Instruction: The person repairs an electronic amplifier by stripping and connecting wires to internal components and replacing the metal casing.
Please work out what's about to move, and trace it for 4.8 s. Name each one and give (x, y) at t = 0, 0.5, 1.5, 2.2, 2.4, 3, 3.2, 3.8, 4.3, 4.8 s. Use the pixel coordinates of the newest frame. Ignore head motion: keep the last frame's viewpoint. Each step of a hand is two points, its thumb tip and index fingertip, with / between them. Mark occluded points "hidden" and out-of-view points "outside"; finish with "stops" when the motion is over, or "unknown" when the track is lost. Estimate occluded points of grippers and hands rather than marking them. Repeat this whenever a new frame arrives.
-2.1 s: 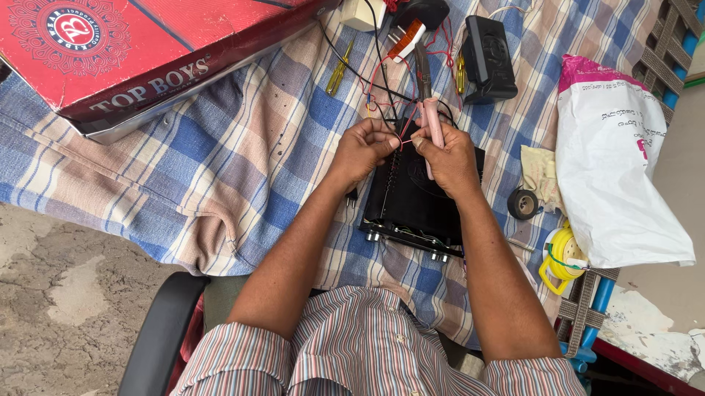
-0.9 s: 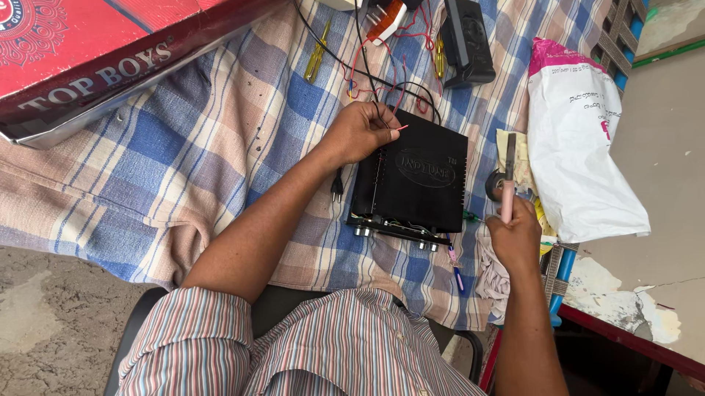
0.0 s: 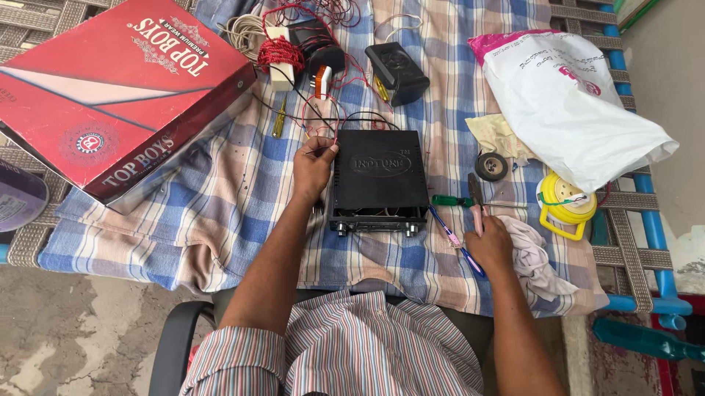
pink-handled pliers: (477, 209) (470, 184) (361, 142) (352, 137) (354, 138) (356, 128) (389, 102) (461, 189) (458, 200) (458, 200)
red amplifier lead wire: (336, 140) (331, 128) (332, 123) (328, 120) (329, 121) (327, 120) (325, 121) (328, 126) (321, 133) (319, 142)
left hand: (336, 147)/(336, 144) (332, 132)/(335, 128) (332, 128)/(333, 129) (333, 125)/(333, 127) (336, 128)/(334, 131) (331, 125)/(330, 129) (327, 125)/(328, 128) (323, 129)/(326, 125) (314, 135)/(315, 130) (302, 138)/(305, 138)
right hand: (472, 230)/(481, 220) (458, 224)/(455, 206) (383, 173)/(363, 155) (365, 172)/(358, 162) (370, 170)/(362, 163) (370, 159)/(351, 138) (395, 142)/(384, 111) (457, 211)/(466, 196) (371, 167)/(372, 153) (316, 142)/(319, 140)

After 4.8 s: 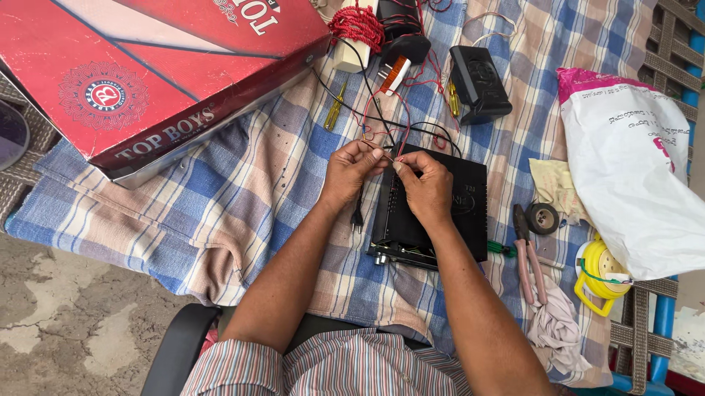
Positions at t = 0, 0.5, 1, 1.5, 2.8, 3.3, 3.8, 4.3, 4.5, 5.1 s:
red amplifier lead wire: (394, 161) (390, 166) (378, 180) (379, 182) (407, 181) stops
long thin red wire with dark splice: (366, 119) (366, 119) (366, 119) (366, 119) (366, 119) (366, 119) (366, 119) (375, 137) (368, 133) (360, 134)
left hand: (378, 152)/(380, 152) (357, 145)/(364, 147) (330, 180)/(333, 184) (378, 192)/(368, 179) (310, 199)/(311, 208) (346, 176)/(338, 166) (324, 165)/(318, 158) (370, 166)/(355, 160) (370, 154)/(358, 153) (362, 153)/(361, 143)
right hand: (396, 161)/(398, 160) (393, 170)/(391, 165) (385, 182)/(385, 180) (381, 183)/(383, 181) (457, 231)/(461, 213) (470, 322)/(472, 307) (475, 275)/(477, 259) (467, 234)/(466, 230) (463, 236)/(460, 230) (465, 236)/(453, 229)

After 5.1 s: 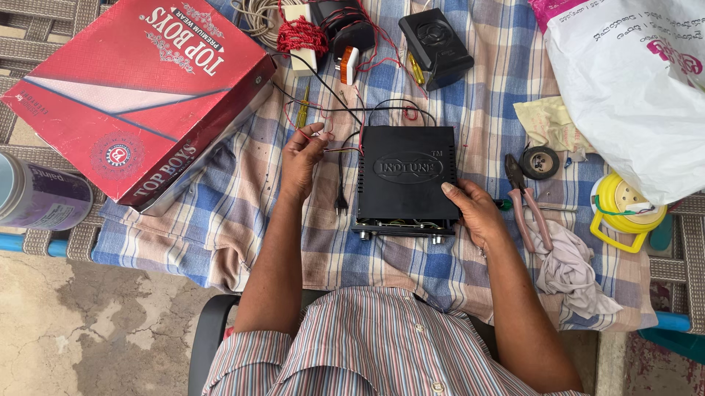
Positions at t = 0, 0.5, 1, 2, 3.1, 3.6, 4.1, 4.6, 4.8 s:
red amplifier lead wire: (355, 148) (355, 148) (355, 148) (355, 148) (365, 132) (364, 130) (364, 136) stops
long thin red wire with dark splice: (308, 123) (231, 172) (216, 202) (224, 201) stops
left hand: (323, 139)/(321, 130) (184, 152)/(202, 150) (179, 197)/(187, 189) (372, 106)/(347, 109) (369, 137)/(363, 135) (366, 136)/(364, 133) (366, 139)/(364, 133) (363, 132)/(361, 132) (360, 129)/(359, 130)
right hand: (447, 186)/(445, 183) (448, 184)/(449, 183) (447, 182)/(447, 180) (447, 194)/(444, 190) (377, 124)/(372, 121) (371, 130)/(370, 123) (374, 127)/(371, 123) (379, 137)/(375, 137) (378, 138)/(374, 139)

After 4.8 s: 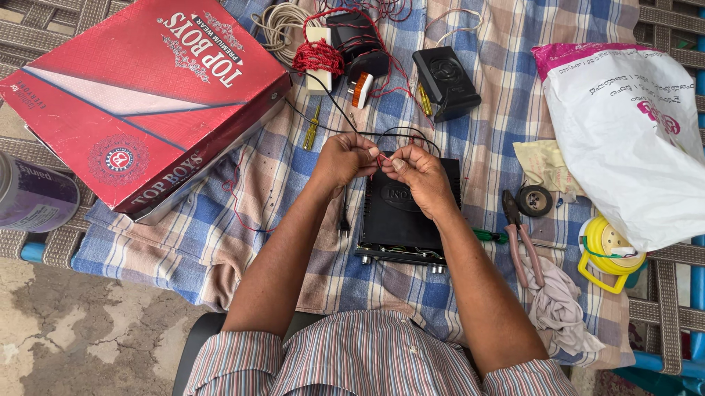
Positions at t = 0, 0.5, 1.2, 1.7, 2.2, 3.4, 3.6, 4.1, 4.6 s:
pink-handled pliers: (517, 230) (517, 230) (517, 230) (511, 224) (518, 231) (410, 177) (408, 172) (407, 170) (406, 166)
red amplifier lead wire: (382, 158) (379, 156) (390, 153) (368, 144) (381, 147) (387, 140) stops
right hand: (395, 159)/(390, 161) (397, 159)/(391, 161) (413, 152)/(407, 144) (496, 264)/(518, 245) (516, 255)/(527, 236) (425, 221)/(407, 183) (422, 214)/(403, 178) (419, 208)/(401, 191) (421, 203)/(416, 198)

